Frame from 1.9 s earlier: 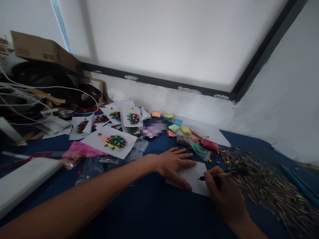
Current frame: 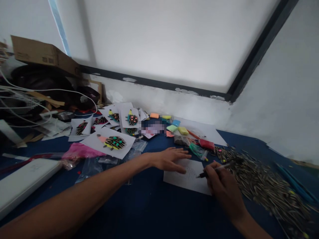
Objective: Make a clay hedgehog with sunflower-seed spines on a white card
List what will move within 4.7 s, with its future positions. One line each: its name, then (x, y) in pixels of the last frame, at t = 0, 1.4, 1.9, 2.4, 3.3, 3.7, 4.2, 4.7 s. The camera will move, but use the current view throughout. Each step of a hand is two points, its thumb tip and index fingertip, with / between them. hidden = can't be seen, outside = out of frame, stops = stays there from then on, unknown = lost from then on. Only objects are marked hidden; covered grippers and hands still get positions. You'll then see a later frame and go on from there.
black pen: (219, 168) (210, 173) stops
right hand: (205, 164)/(206, 177) (194, 174)/(195, 181) stops

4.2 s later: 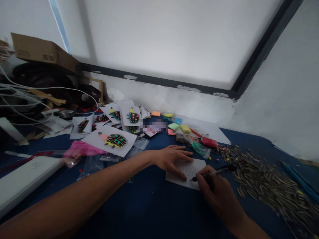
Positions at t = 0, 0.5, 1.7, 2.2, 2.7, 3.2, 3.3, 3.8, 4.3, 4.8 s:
black pen: (213, 173) (214, 172) (214, 171) (221, 170) (221, 169) (218, 172) stops
right hand: (197, 174)/(198, 183) (198, 173)/(198, 180) (198, 172)/(200, 180) (202, 168)/(203, 176) (202, 167)/(204, 177) (202, 172)/(203, 181) stops

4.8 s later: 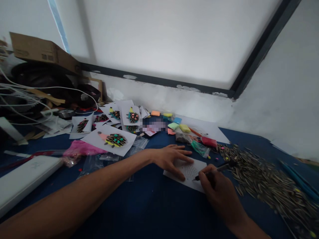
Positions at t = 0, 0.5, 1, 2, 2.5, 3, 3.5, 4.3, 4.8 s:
black pen: (215, 171) (215, 171) (216, 170) (222, 165) (220, 166) (220, 166) (223, 165) (221, 169) (225, 165)
right hand: (200, 171)/(201, 179) (200, 171)/(201, 179) (199, 170)/(201, 177) (206, 165)/(208, 173) (205, 167)/(207, 174) (205, 167)/(207, 174) (208, 167)/(209, 174) (204, 169)/(205, 179) (208, 166)/(210, 176)

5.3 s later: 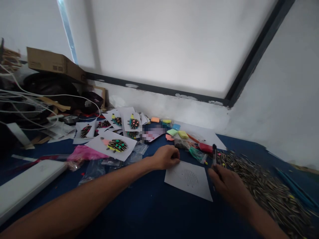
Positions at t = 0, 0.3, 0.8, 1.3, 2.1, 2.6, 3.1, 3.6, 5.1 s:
black pen: (214, 160) (208, 169) (205, 172) (205, 171) (210, 171) (209, 171) (209, 171) (212, 172) (217, 167)
white card with hedgehog sketch: (187, 179) (186, 182) (183, 185) (184, 184) (187, 182) stops
right hand: (208, 168)/(214, 180) (205, 175)/(217, 184) (207, 177)/(215, 187) (210, 178)/(215, 184) (217, 176)/(216, 178) (215, 175)/(215, 177) (215, 176)/(214, 177) (220, 178)/(220, 183) (223, 173)/(223, 177)

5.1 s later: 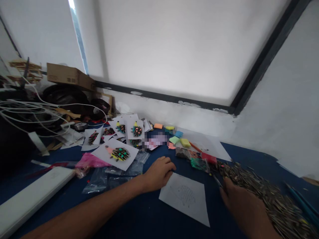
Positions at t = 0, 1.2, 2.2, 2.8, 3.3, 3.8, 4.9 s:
bag of green clay: (200, 165) (200, 165) (200, 165) (211, 172) (211, 169) (211, 169) (198, 164)
bag of brown clay: (183, 153) (183, 153) (189, 154) (194, 154) (193, 151) (191, 151) (183, 156)
left hand: (170, 173)/(174, 173) (183, 166)/(190, 157) (188, 167)/(194, 166) (191, 154)/(192, 157) (190, 148)/(189, 149) (183, 152)/(188, 150) (173, 150)/(176, 148)
right hand: (223, 188)/(224, 192) (221, 185)/(221, 187) (211, 182)/(207, 173) (221, 178)/(217, 176) (219, 171)/(222, 186) (218, 173)/(219, 184) (206, 175)/(200, 172)

